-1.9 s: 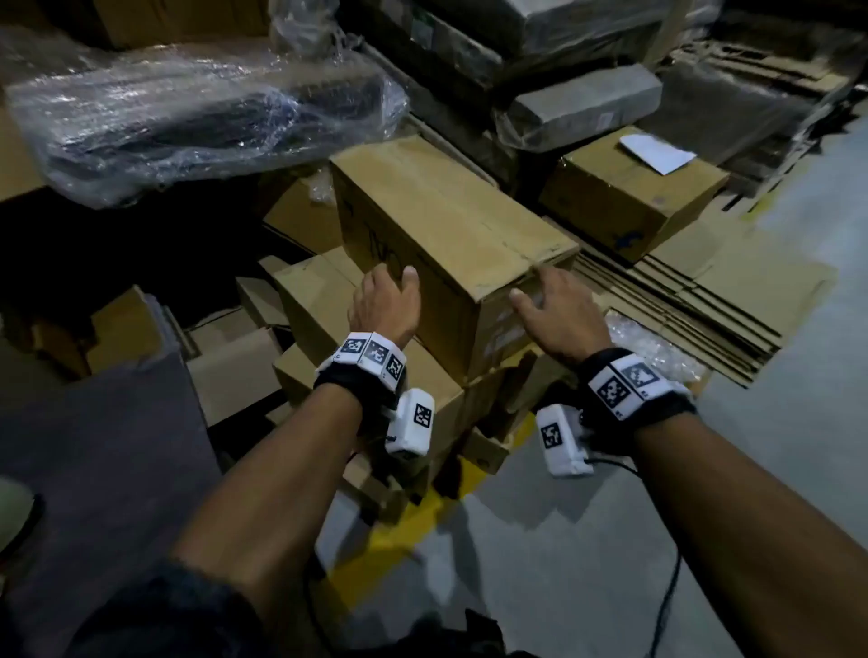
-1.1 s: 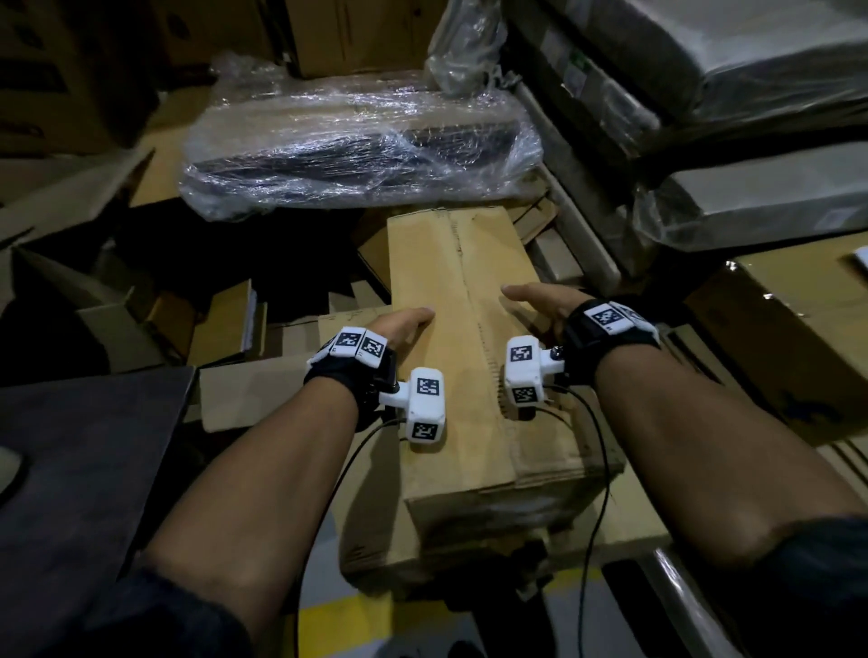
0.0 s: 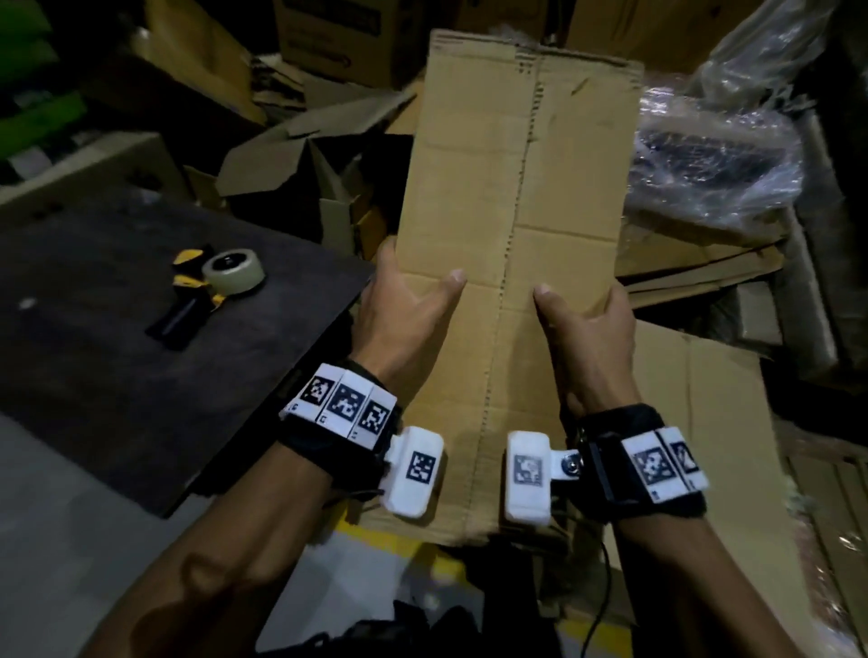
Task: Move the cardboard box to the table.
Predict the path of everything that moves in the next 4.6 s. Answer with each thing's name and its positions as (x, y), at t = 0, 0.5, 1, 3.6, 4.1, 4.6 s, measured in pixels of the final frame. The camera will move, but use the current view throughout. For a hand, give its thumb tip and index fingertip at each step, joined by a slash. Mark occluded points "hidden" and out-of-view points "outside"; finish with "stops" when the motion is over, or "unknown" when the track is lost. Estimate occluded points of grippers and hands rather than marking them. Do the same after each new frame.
long brown cardboard box: (507, 278) (227, 398) outside (94, 245) (93, 237) (96, 231)
left hand: (473, 266)/(428, 240) outside outside unknown
right hand: (547, 278)/(583, 266) (65, 497)/(195, 425) outside outside/(33, 217) (27, 225)/(70, 201) (48, 226)/(107, 212)

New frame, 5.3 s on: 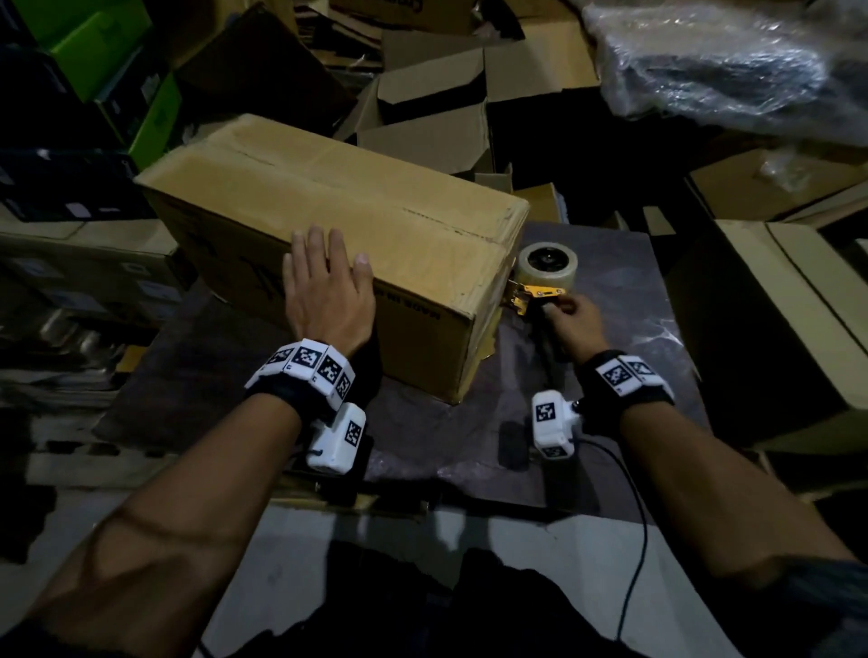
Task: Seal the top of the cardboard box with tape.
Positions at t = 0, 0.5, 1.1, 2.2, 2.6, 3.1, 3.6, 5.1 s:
long brown cardboard box: (346, 244) (381, 246) stops
yellow and black tape dispenser: (541, 285) (602, 278) (679, 302) (714, 298) (816, 318) hidden hidden (403, 14)
left hand: (356, 256)/(331, 232) (393, 265)/(355, 245) (392, 276)/(350, 251) (383, 268)/(356, 240) (411, 255)/(373, 232) (475, 270)/(487, 288) (388, 284)/(419, 315) (314, 161)/(323, 168)
right hand: (547, 305)/(549, 306) (539, 336)/(555, 338) (562, 337)/(570, 347) (613, 341)/(626, 344) (618, 340)/(622, 338) (617, 340)/(626, 346) (526, 379)/(554, 342) (428, 180)/(434, 141)

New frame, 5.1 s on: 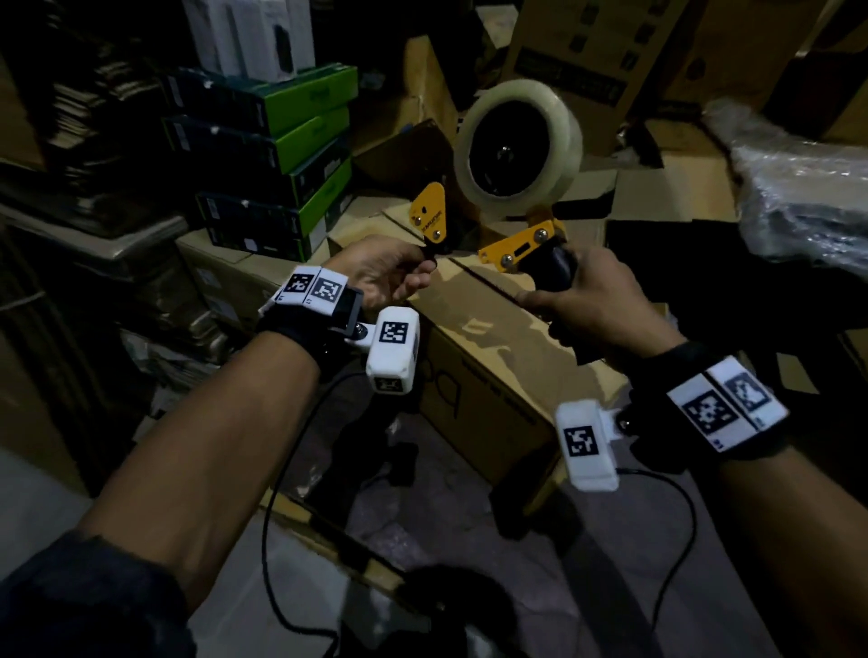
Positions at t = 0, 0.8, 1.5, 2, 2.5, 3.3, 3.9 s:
yellow and black tape dispenser: (505, 197) (468, 156) (453, 140) (454, 158) (452, 182) (450, 171) (449, 175)
left hand: (426, 256)/(431, 264) (364, 198)/(359, 208) (366, 191)/(358, 205) (368, 212)/(360, 223) (367, 241)/(363, 248) (376, 218)/(385, 224) (375, 210)/(390, 210)
right hand: (518, 294)/(534, 261) (481, 243)/(496, 218) (459, 209)/(472, 195) (456, 220)/(473, 204) (455, 236)/(472, 220) stops

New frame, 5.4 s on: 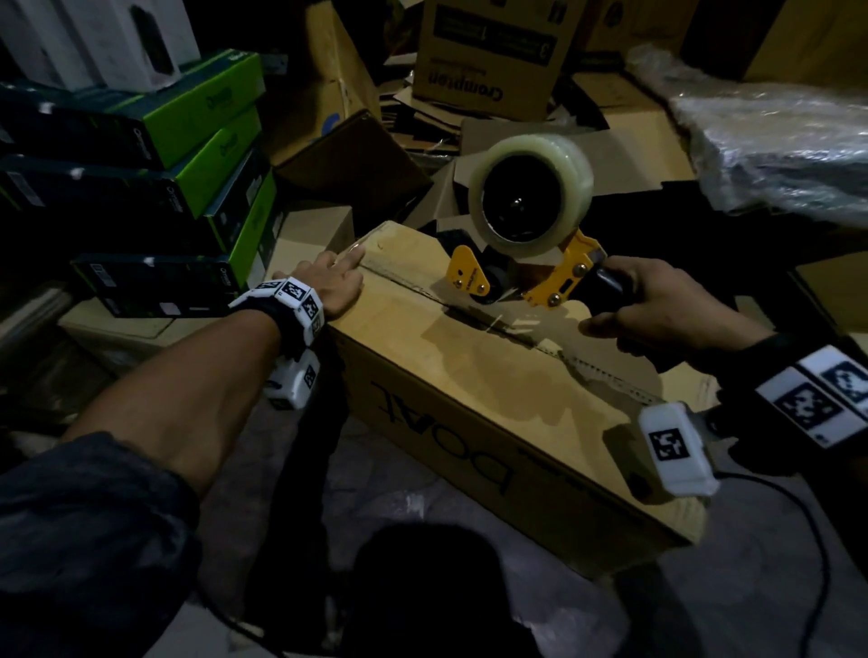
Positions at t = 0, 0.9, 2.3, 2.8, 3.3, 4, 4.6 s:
yellow and black tape dispenser: (529, 241) (595, 274) (596, 286) (631, 308) (760, 350) (768, 362) (787, 370)
left hand: (356, 267)/(356, 242) (499, 355)/(481, 299) (525, 373)/(512, 315) (515, 363)/(503, 317) (512, 361)/(503, 314) (737, 496)/(659, 389) (748, 495)/(658, 404)
right hand: (580, 319)/(579, 282) (646, 357)/(652, 320) (640, 366)/(645, 328) (688, 391)/(685, 351) (824, 462)/(819, 414) (816, 479)/(825, 443) (813, 480)/(813, 439)

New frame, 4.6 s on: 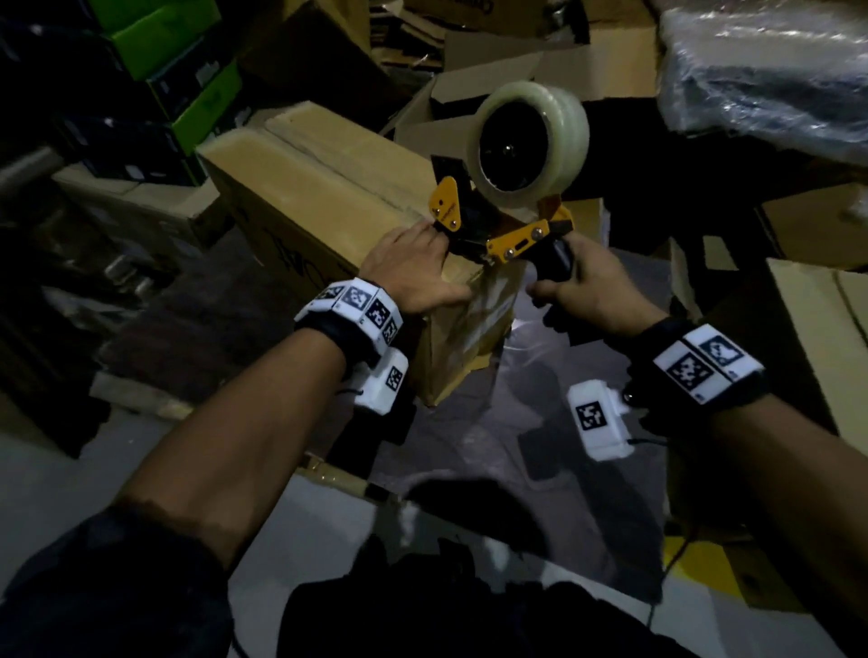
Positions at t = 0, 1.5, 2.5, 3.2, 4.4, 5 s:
yellow and black tape dispenser: (513, 190) (608, 237) (582, 274) (567, 356) (592, 382) (598, 377)
left hand: (477, 292)/(452, 238) (466, 280)/(452, 222) (472, 278)/(473, 225) (478, 251)/(472, 225) (491, 260)/(443, 230) (477, 277)/(453, 233)
right hand: (529, 285)/(538, 254) (628, 350)/(639, 322) (599, 372)/(608, 355) (579, 440)/(588, 437) (571, 444)/(573, 441) (592, 403)/(628, 403)

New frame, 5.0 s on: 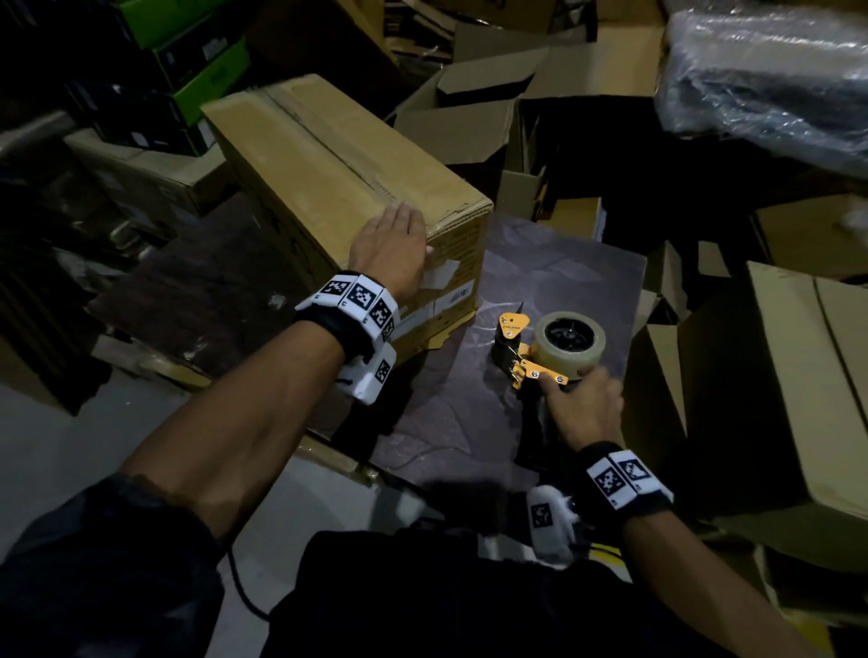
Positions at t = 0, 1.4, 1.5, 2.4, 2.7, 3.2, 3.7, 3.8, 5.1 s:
yellow and black tape dispenser: (552, 355) (527, 340) stops
left hand: (432, 245)/(414, 203) (387, 252)/(400, 215) (379, 236)/(399, 208) (353, 194)/(370, 164) (355, 181)/(362, 156) (326, 174)/(336, 146) (293, 143)/(306, 122) (291, 140)/(301, 118) (246, 114)/(226, 125)
right hand: (539, 377)/(577, 381) (402, 246)/(422, 227) (399, 242)/(429, 222) (312, 264)/(379, 217) (369, 271)/(419, 222) (337, 246)/(389, 200) (297, 201)/(338, 174) stops

